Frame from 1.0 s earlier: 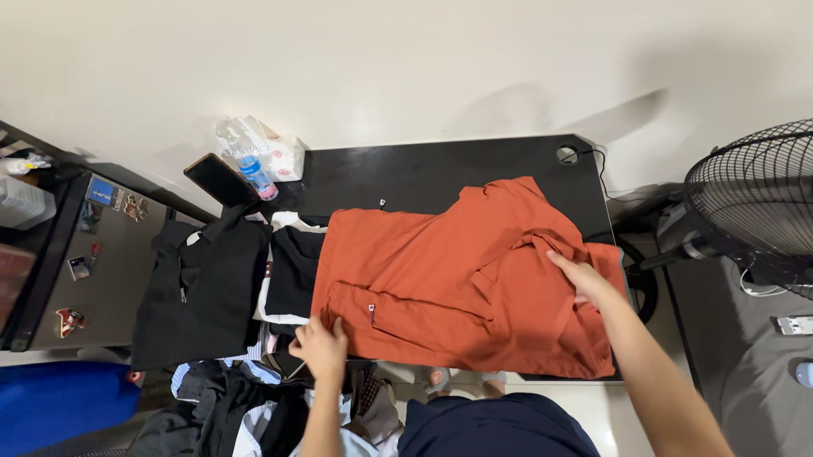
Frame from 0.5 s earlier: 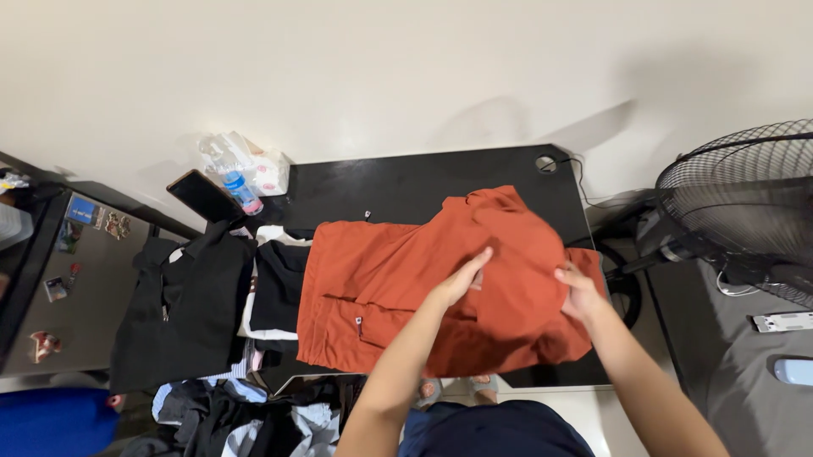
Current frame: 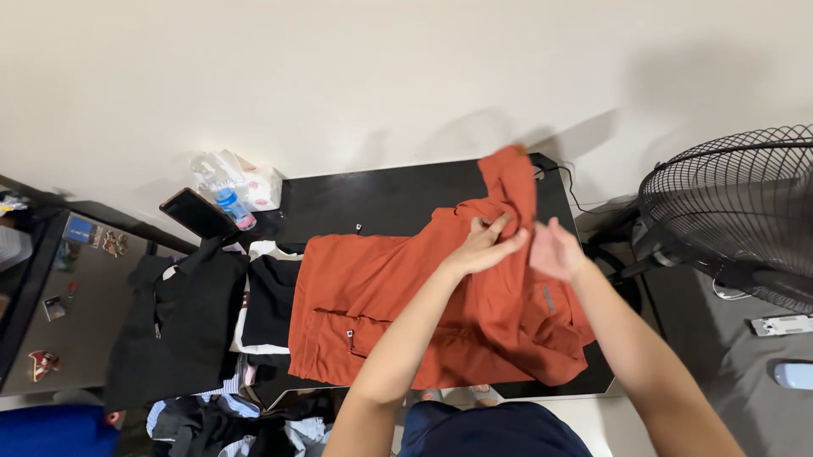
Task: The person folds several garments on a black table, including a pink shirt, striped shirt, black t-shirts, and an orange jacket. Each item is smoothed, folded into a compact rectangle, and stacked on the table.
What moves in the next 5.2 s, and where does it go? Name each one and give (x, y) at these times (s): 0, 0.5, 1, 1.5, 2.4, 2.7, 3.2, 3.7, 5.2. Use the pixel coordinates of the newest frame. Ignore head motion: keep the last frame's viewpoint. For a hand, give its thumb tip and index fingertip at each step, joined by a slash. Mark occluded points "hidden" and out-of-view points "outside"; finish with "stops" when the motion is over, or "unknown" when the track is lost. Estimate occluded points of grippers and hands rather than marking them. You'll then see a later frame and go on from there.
orange jacket: (438, 298) (443, 298) (443, 298) (442, 295) (448, 290) (442, 300) (445, 293) (452, 271) (450, 309)
left hand: (528, 238)/(507, 220) (484, 287)/(476, 274) (472, 276)/(461, 284) (419, 257)/(408, 246) (321, 245)/(315, 245) (393, 223)/(383, 221) (477, 201)/(465, 190) (406, 164)/(395, 153) (367, 324)/(325, 312)
right hand: (552, 214)/(524, 225) (535, 157)/(548, 123) (526, 391)/(497, 351) (510, 220)/(515, 206) (519, 200)/(511, 196) (476, 240)/(477, 221) (505, 204)/(483, 225) (520, 123)/(513, 98) (511, 267)/(511, 239)

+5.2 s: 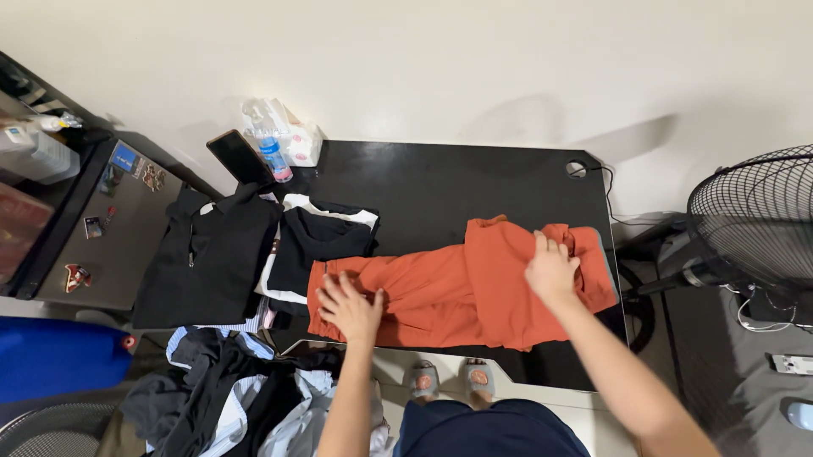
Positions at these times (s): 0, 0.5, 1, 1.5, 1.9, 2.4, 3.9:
orange jacket: (465, 292) (470, 295) (466, 300) (514, 283) (519, 249) (462, 304) (161, 254)
left hand: (380, 293)/(341, 273) (359, 301)/(308, 314) (364, 302)/(352, 298) (549, 360)/(534, 288) (495, 282)/(485, 248) (405, 261)/(409, 287) (131, 263)/(95, 262)
right hand: (533, 262)/(536, 234) (526, 275)/(541, 252) (542, 295)/(560, 295) (613, 274)/(568, 272) (586, 254)/(577, 247) (499, 310)/(507, 291) (167, 283)/(166, 241)

